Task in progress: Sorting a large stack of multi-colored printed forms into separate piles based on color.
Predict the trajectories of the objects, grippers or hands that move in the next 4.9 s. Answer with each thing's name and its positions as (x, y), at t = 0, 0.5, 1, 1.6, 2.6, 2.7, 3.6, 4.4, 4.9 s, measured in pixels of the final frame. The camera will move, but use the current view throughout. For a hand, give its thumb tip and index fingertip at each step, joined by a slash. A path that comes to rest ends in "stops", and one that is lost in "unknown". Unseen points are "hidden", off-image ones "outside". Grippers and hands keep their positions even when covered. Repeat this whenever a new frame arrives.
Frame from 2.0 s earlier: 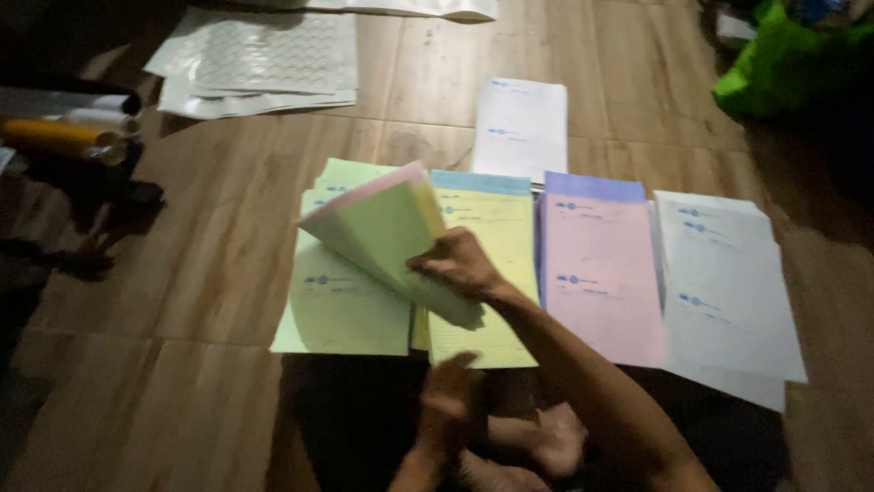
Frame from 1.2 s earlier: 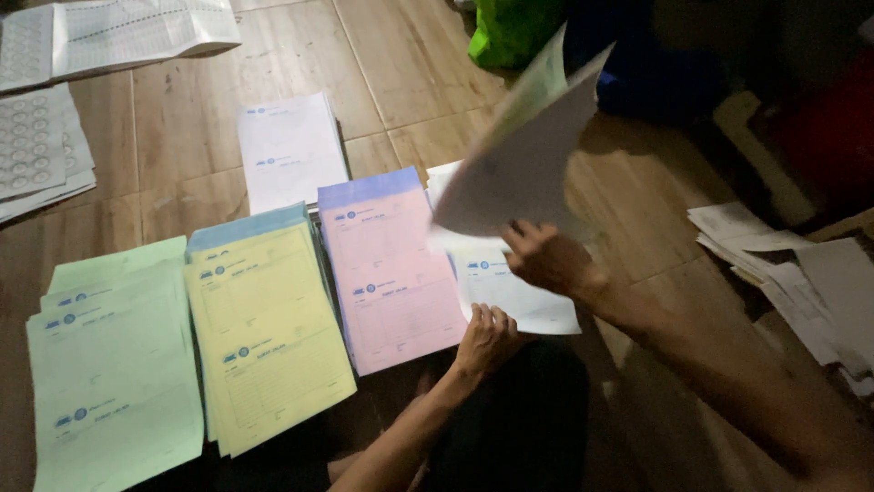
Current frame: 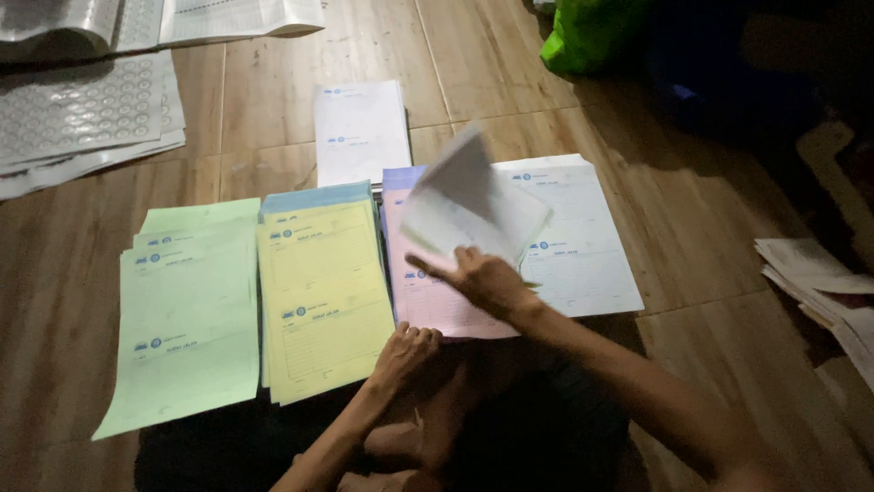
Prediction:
bundle of multi-colored printed forms: (471, 208) (446, 251) (450, 219) (322, 280) (153, 204) (151, 259) (135, 335) (204, 269) (532, 107)
left hand: (428, 340)/(430, 340) (427, 329)/(427, 320) (325, 411)/(321, 356) (307, 390)/(305, 388) (201, 421)/(202, 398) (197, 422)/(197, 409) (158, 423)/(160, 431) (410, 414)/(406, 406) (573, 318)/(583, 294)
right hand: (452, 273)/(415, 260) (468, 342)/(482, 325) (468, 232)/(477, 239) (330, 343)/(334, 341) (158, 263)/(161, 272) (155, 334)/(100, 334) (168, 432)/(168, 407) (268, 272)/(269, 264) (575, 142)/(530, 81)

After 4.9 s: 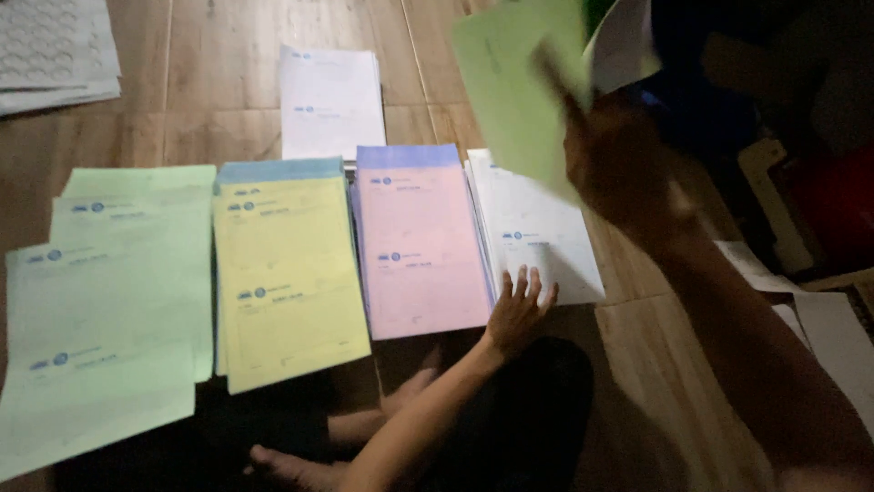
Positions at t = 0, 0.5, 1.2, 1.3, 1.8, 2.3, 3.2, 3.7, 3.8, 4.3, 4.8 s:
bundle of multi-colored printed forms: (539, 89) (550, 231) (541, 227) (547, 230) (538, 181) (431, 243) (279, 208) (291, 261) (284, 259) (275, 254) (276, 255)
left hand: (546, 306)/(557, 284) (523, 297)/(523, 310) (492, 303)/(493, 283) (454, 323)/(447, 291) (403, 328)/(405, 332) (401, 325)/(411, 322) (270, 378)/(270, 380) (283, 369)/(292, 356) (281, 364)/(286, 362) (275, 362)/(276, 351) (125, 424)/(121, 374)
right hand: (576, 130)/(543, 61) (574, 292)/(567, 286) (568, 299)/(575, 286) (566, 299)/(576, 290) (537, 211)/(525, 187) (457, 323)/(467, 321) (275, 277)/(221, 269) (322, 331)/(329, 330) (320, 337)/(326, 332) (294, 337)/(305, 338) (314, 273)/(318, 279)

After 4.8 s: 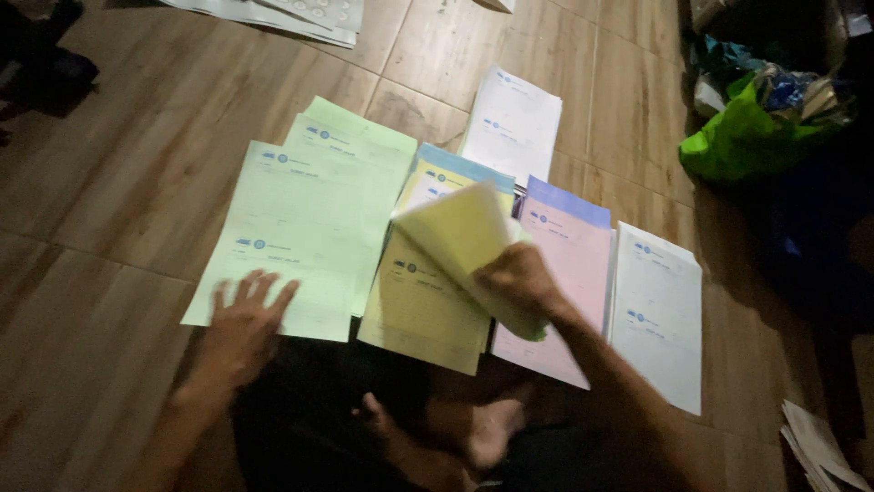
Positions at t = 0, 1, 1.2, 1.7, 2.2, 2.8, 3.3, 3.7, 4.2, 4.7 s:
bundle of multi-colored printed forms: (464, 246) (284, 218) (291, 208) (646, 209) (662, 315) (657, 315) (676, 314) (648, 272) (565, 280) (599, 271)
left hand: (277, 326)/(294, 284) (245, 298)/(239, 291) (297, 275)/(274, 245) (608, 414)/(627, 402) (613, 400)/(621, 390) (626, 373)/(615, 377) (522, 387)/(554, 350) (499, 350)/(500, 355) (529, 339)/(526, 343) (413, 366)/(430, 306)
right hand: (492, 277)/(487, 282) (287, 291)/(292, 293) (328, 245)/(335, 259) (709, 200)/(698, 196) (649, 369)/(654, 369) (650, 420)/(670, 405) (674, 345)/(685, 354) (615, 313)/(606, 301) (550, 361)/(570, 361) (612, 291)/(607, 280)

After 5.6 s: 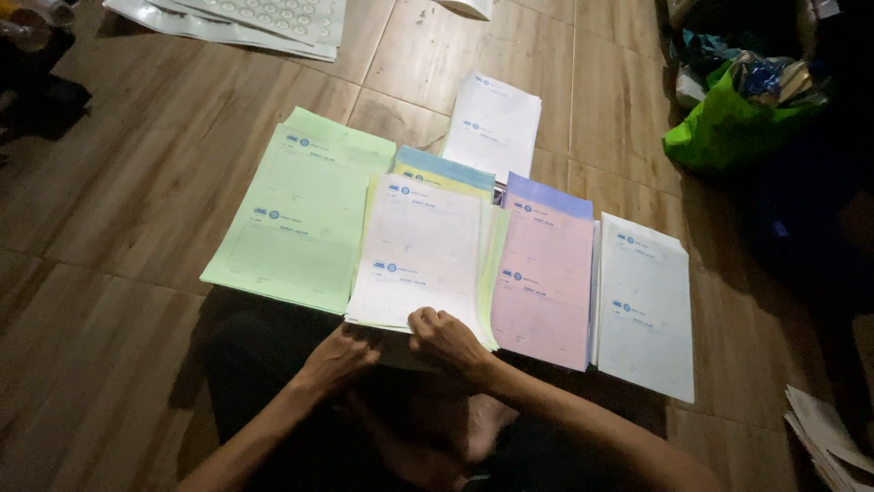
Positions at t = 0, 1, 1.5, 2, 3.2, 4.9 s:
bundle of multi-colored printed forms: (421, 257) (475, 145) (309, 201) (305, 207) (800, 179) (752, 258)
left hand: (372, 344)/(375, 354) (281, 296)/(286, 283) (273, 307)/(273, 312) (276, 281)/(268, 284) (638, 382)/(644, 369) (626, 390)/(617, 391)
right hand: (415, 333)/(420, 328) (488, 108)/(477, 50) (304, 272)/(309, 274) (299, 295)/(310, 286) outside (777, 324)/(765, 301)

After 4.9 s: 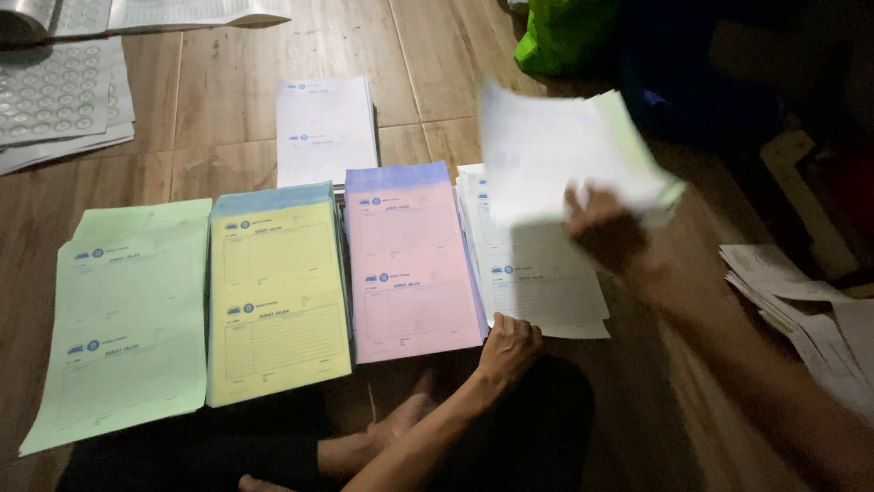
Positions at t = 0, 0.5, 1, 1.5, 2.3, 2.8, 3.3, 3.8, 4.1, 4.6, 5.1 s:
bundle of multi-colored printed forms: (567, 157) (537, 239) (532, 249) (531, 252) (492, 176) (401, 259) (412, 249) (264, 140) (263, 267) (250, 285) (42, 211)
left hand: (531, 332)/(525, 337) (533, 339)/(535, 340) (521, 329)/(516, 330) (470, 317)/(464, 288) (410, 354)/(408, 354) (402, 337)/(404, 341) (296, 389)/(286, 349) (279, 385)/(272, 386) (258, 385)/(256, 393) (161, 408)/(146, 375) (114, 426)/(111, 414)
right hand: (615, 212)/(597, 194) (571, 307)/(577, 313) (554, 354)/(582, 335) (575, 318)/(576, 310) (481, 228)/(477, 207) (429, 343)/(450, 334) (433, 265)/(438, 267) (265, 218)/(252, 215) (296, 332)/(298, 331) (278, 302)/(289, 304) (57, 287)/(24, 295)

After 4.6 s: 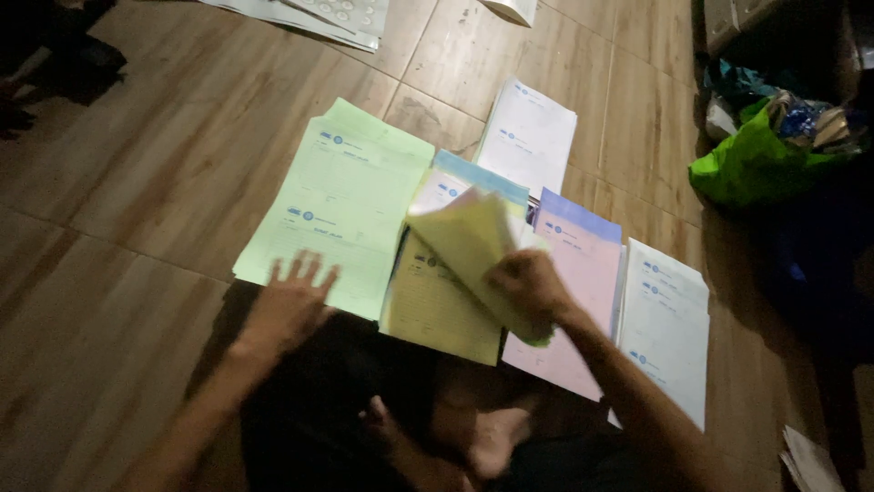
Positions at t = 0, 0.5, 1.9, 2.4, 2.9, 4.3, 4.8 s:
bundle of multi-colored printed forms: (475, 253) (429, 123) (330, 202) (333, 195) (342, 194) (681, 353) (696, 355)
left hand: (337, 308)/(338, 272) (274, 295)/(273, 284) (259, 292)/(269, 275) (277, 245)/(268, 234) (352, 309)/(329, 280) (653, 414)/(652, 422) (527, 380)/(542, 367)
right hand: (493, 281)/(499, 288) (390, 183)/(363, 174) (301, 292)/(321, 277) (312, 272)/(323, 271) (354, 228)/(364, 230) (650, 451)/(672, 444) (696, 361)/(718, 378)

